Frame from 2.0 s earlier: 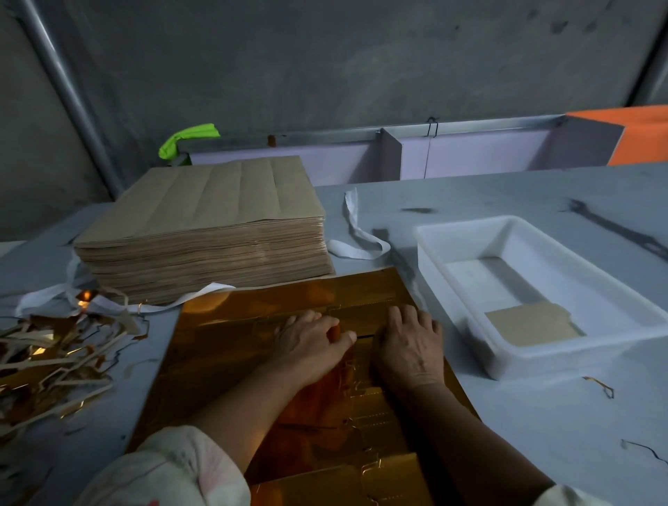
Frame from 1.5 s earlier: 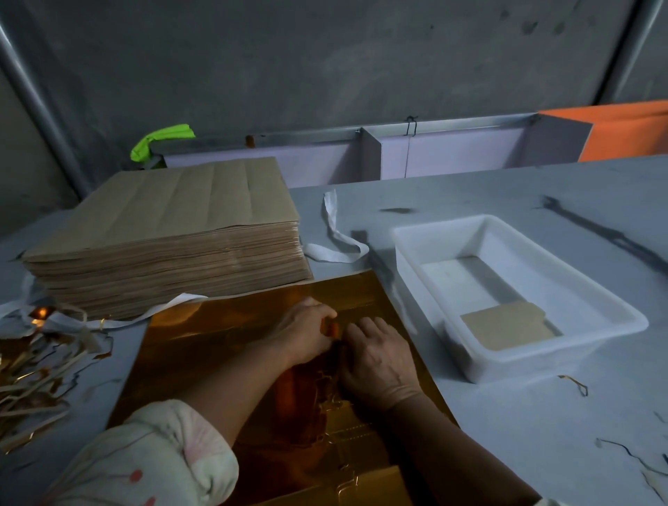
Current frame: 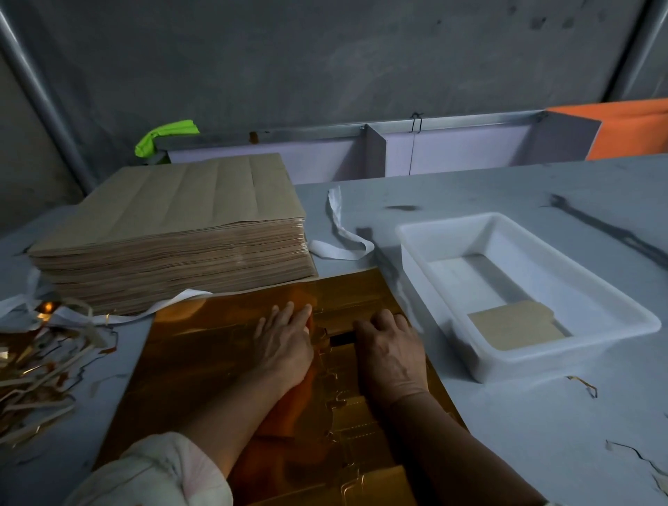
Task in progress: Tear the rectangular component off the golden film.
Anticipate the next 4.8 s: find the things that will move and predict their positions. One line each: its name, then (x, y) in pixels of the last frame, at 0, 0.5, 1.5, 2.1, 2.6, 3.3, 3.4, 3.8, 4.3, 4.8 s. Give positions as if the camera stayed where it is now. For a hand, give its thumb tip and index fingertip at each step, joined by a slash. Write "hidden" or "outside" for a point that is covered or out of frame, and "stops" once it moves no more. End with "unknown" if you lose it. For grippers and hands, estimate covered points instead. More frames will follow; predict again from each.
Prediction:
golden rectangular perforated card: (347, 321) (345, 318) (347, 312) (349, 305) (340, 307) stops
left hand: (305, 325)/(307, 297) (306, 323)/(309, 298) (308, 325)/(311, 300) (343, 293)/(339, 307) (324, 311)/(320, 309) (324, 314)/(321, 307) (324, 315)/(322, 309) (325, 315)/(324, 312) stops
right hand: (354, 333)/(352, 319) (353, 332)/(353, 317) (367, 320)/(367, 313) (362, 323)/(361, 311) (362, 320)/(371, 303) (365, 323)/(372, 311) (364, 323)/(372, 314) (365, 322)/(373, 315) (362, 322)/(373, 315) (364, 322)/(374, 308)

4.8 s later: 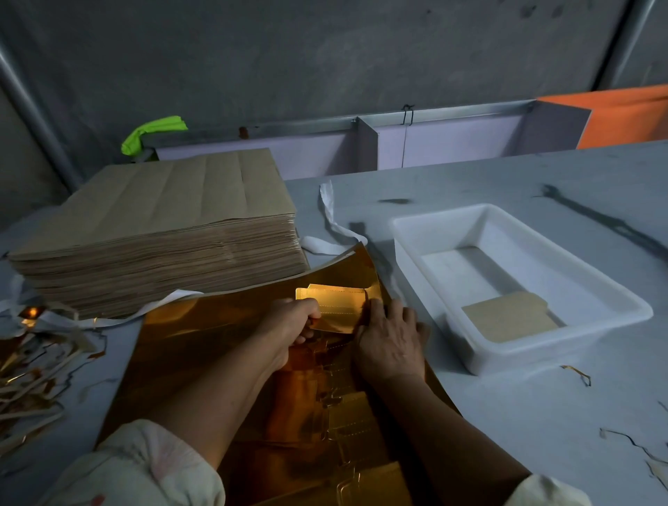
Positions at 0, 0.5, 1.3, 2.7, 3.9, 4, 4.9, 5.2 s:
golden rectangular perforated card: (332, 308) (324, 307) (297, 312) (268, 403) (257, 382) (258, 368) (314, 344) (308, 349)
golden rectangular perforated card: (287, 415) (287, 415) (287, 415) (287, 415) (286, 400) (289, 379) (338, 348) (331, 349)
left hand: (318, 312)/(316, 312) (304, 305)/(306, 305) (275, 315)/(273, 311) (271, 415)/(291, 338) (269, 380)/(267, 328) (270, 366)/(261, 324) (321, 337)/(308, 307) (314, 341)/(307, 320)
right hand: (358, 318)/(368, 304) (358, 319)/(366, 317) (365, 304)/(365, 323) (359, 310)/(367, 327) (358, 316)/(368, 319) (358, 316)/(368, 319) (354, 323)/(362, 316) (354, 320)/(365, 319)

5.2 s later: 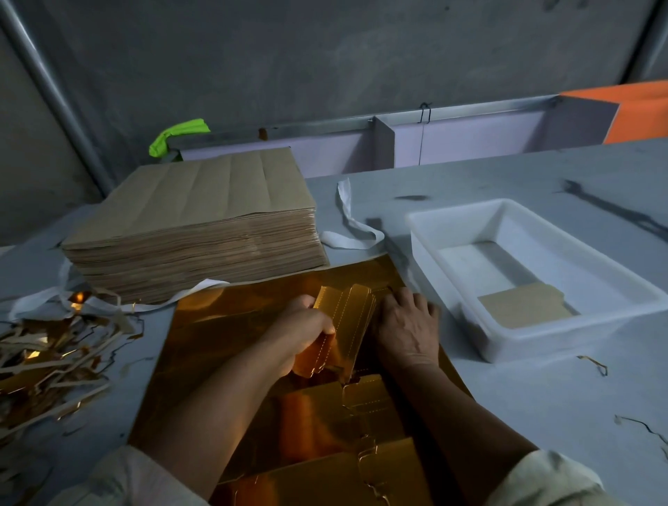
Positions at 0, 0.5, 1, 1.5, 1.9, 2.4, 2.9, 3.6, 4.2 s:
golden rectangular perforated card: (329, 329) (304, 376) (305, 391) (316, 375) stops
golden rectangular perforated card: (350, 334) (324, 396) (324, 411) (335, 397) stops
left hand: (334, 326)/(326, 308) (314, 373)/(321, 354) (318, 362)/(321, 331) (337, 296)/(323, 271) (339, 297)/(316, 276) (336, 293)/(317, 275) (333, 294)/(315, 273) (328, 289)/(314, 271) (313, 282)/(310, 269)
right hand: (371, 309)/(381, 308) (376, 307)/(382, 307) (375, 309)/(381, 310) (371, 310)/(377, 309) (370, 308)/(374, 309) (379, 303)/(390, 290) (396, 286)/(409, 287) (393, 270)/(398, 280) (388, 243)/(381, 268)

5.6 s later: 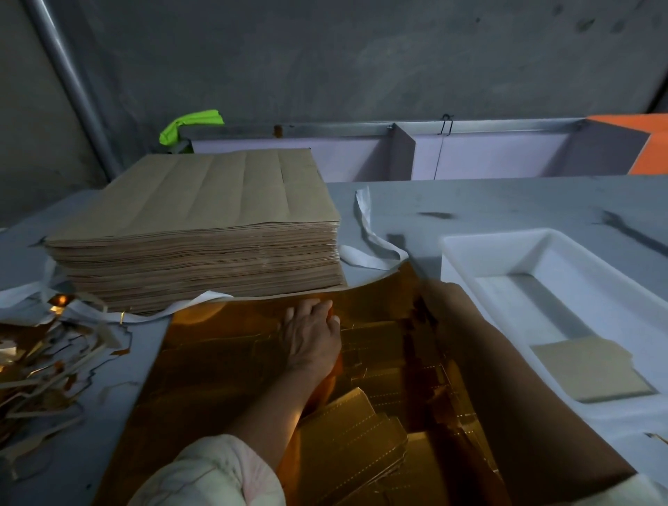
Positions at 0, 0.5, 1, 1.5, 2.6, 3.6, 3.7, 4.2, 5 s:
golden rectangular perforated card: (376, 297) (378, 298) (380, 297) (384, 298) (372, 306) (376, 304) (378, 307) (368, 318) (355, 300)
left hand: (334, 309)/(327, 292) (336, 309)/(324, 290) (337, 310)/(325, 293) (338, 309)/(326, 291) (317, 298)/(324, 311) (337, 287)/(342, 313) (348, 306)/(339, 313) (333, 314)/(332, 321) (312, 301)/(311, 304)
right hand: (416, 299)/(415, 304) (401, 300)/(407, 307) (409, 294)/(408, 303) (425, 297)/(423, 291) (409, 303)/(407, 300) (400, 307)/(400, 310) (395, 307)/(398, 311) (411, 296)/(408, 304) (431, 276)/(434, 280)

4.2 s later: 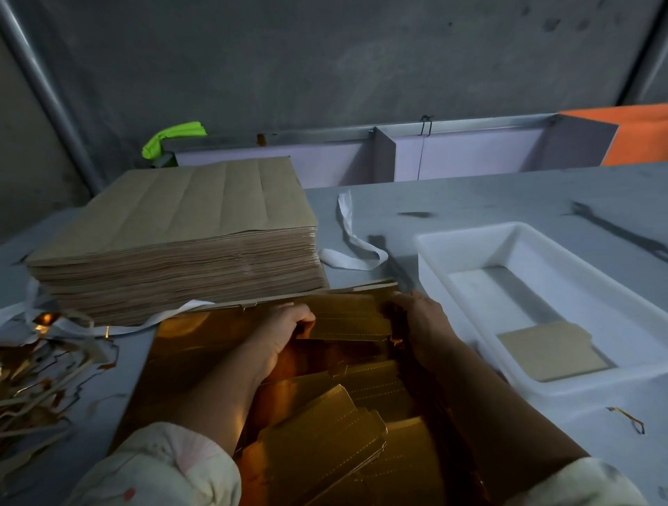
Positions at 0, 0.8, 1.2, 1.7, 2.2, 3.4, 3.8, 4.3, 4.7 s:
golden rectangular perforated card: (311, 439) (311, 439) (311, 439) (311, 439) (311, 439) (318, 437) (311, 431) (330, 392) (347, 362)
golden rectangular perforated card: (338, 457) (338, 457) (338, 457) (338, 457) (338, 457) (321, 449) (315, 446) (336, 406) (358, 374)
golden rectangular perforated card: (348, 317) (334, 300) (328, 304) (325, 388) (318, 433) (312, 425) (306, 424) (325, 385) (342, 358)
thin golden film offcut strip: (409, 344) (409, 337) (410, 348) (434, 375) stops
left hand: (314, 315)/(313, 322) (293, 304)/(291, 307) (287, 303)/(288, 303) (273, 371)/(276, 370) (273, 410)/(274, 413) (288, 426)/(280, 402) (288, 432)/(292, 401) (308, 395)/(308, 376) (335, 374)/(323, 357)
right hand: (388, 293)/(386, 301) (404, 272)/(408, 276) (395, 263)/(372, 289) (374, 358)/(368, 361) (366, 387)/(360, 389) (360, 397)/(353, 399) (359, 391)/(358, 388) (383, 361)/(385, 350) (392, 337)/(404, 323)

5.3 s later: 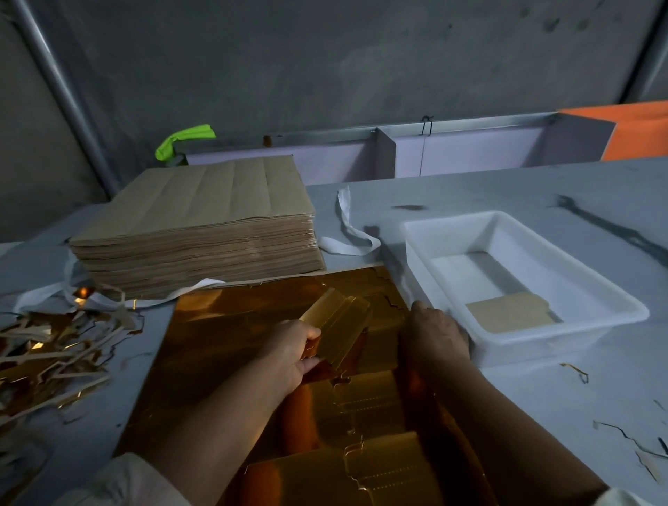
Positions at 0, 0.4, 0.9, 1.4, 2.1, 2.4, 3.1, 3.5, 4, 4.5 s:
golden rectangular perforated card: (336, 329) (328, 326) (353, 293) (350, 291) (399, 275) (403, 307) (397, 328) stops
golden rectangular perforated card: (347, 336) (338, 332) (358, 297) (355, 295) (401, 278) (403, 309) (398, 331) stops
golden rectangular perforated card: (331, 322) (323, 321) (351, 289) (348, 285) (398, 272) (401, 304) (395, 324) stops
thin golden film offcut strip: (407, 323) (405, 324) (381, 356) (378, 358) (369, 355) (343, 353) (296, 359) (270, 362) (251, 355) (223, 339)
left hand: (320, 334)/(309, 329) (314, 334)/(299, 332) (340, 313)/(341, 305) (333, 310)/(331, 301) (296, 295)/(292, 291) (263, 288)/(260, 283) (212, 315)/(220, 311) (210, 330)/(215, 330) (212, 327)/(216, 330) (174, 323)/(176, 320)
right hand: (413, 323)/(413, 319) (418, 317)/(412, 310) (354, 308)/(346, 306) (336, 306)/(328, 311) (401, 280)/(406, 279) (401, 301)/(403, 303) (319, 338)/(320, 306) (295, 319)/(307, 287) (286, 318)/(298, 290) (284, 321)/(304, 293)

